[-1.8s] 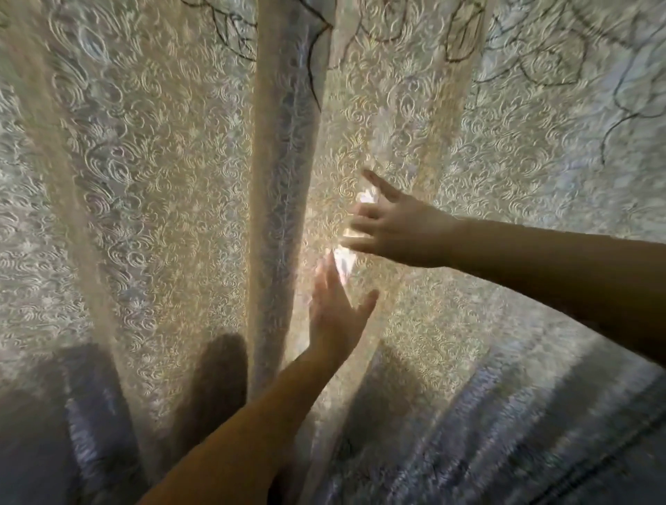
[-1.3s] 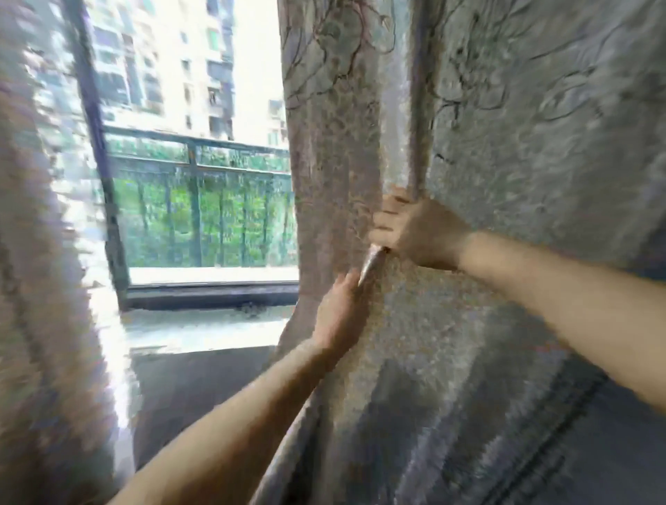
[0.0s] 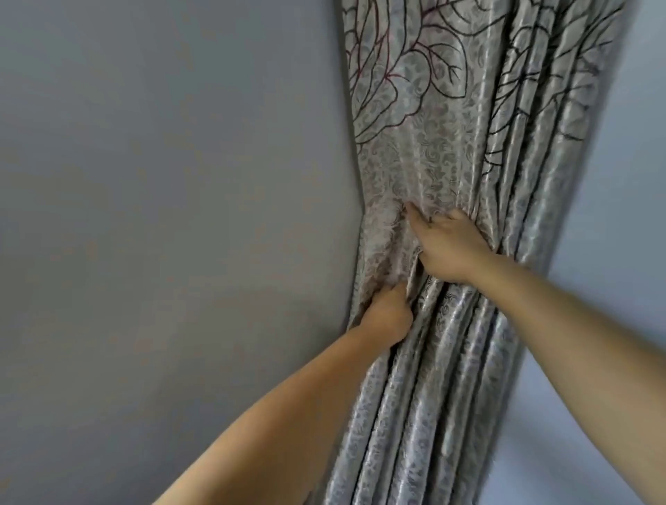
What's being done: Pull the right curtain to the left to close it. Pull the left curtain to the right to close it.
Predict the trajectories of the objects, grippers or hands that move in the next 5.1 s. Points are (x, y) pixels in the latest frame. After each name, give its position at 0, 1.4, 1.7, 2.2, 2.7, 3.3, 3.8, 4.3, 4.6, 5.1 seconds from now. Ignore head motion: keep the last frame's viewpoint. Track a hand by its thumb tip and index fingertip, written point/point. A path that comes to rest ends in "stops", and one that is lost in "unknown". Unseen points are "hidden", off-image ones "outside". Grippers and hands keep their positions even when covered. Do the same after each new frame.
beige floral curtain: (453, 229) outside stops
right hand: (420, 247)/(406, 193) outside unknown

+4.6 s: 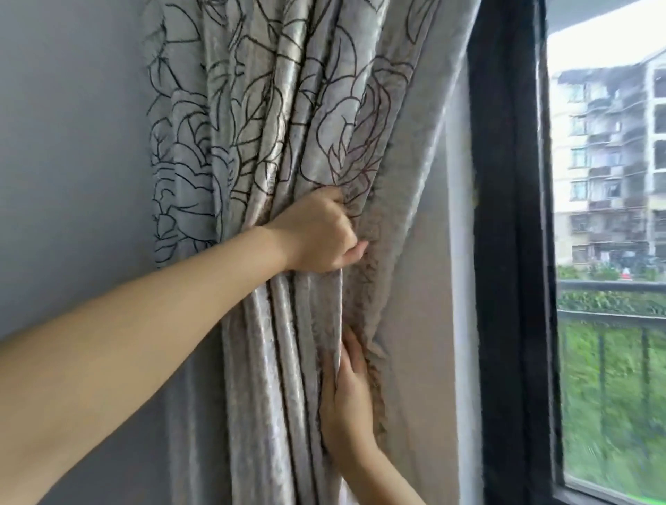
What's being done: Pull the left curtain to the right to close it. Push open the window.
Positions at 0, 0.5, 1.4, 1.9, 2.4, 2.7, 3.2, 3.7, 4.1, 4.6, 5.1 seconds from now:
beige floral curtain: (286, 239) (169, 239) (185, 336) outside outside outside outside hidden hidden hidden hidden
dark-framed casement window: (604, 250) (604, 250) (604, 250) (604, 250) (604, 250) (604, 250) (604, 250) (604, 250) outside outside outside
left hand: (361, 242)/(325, 246) (219, 234)/(199, 244) (258, 356)/(245, 370) outside unknown
right hand: (327, 355)/(328, 315) (195, 312)/(203, 291) (267, 434)/(283, 396) unknown

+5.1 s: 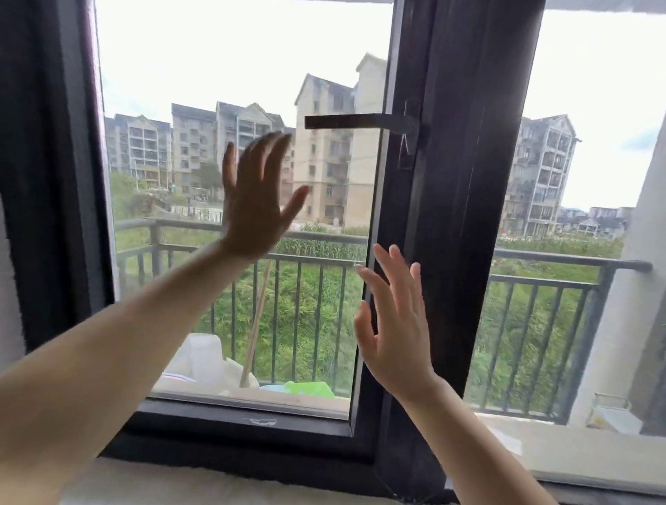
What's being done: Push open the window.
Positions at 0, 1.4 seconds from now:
dark-framed casement window: (245, 213) (236, 231)
left hand: (308, 179)/(281, 134) (292, 236)/(292, 206)
right hand: (365, 295)/(359, 265) (299, 238)/(305, 221)

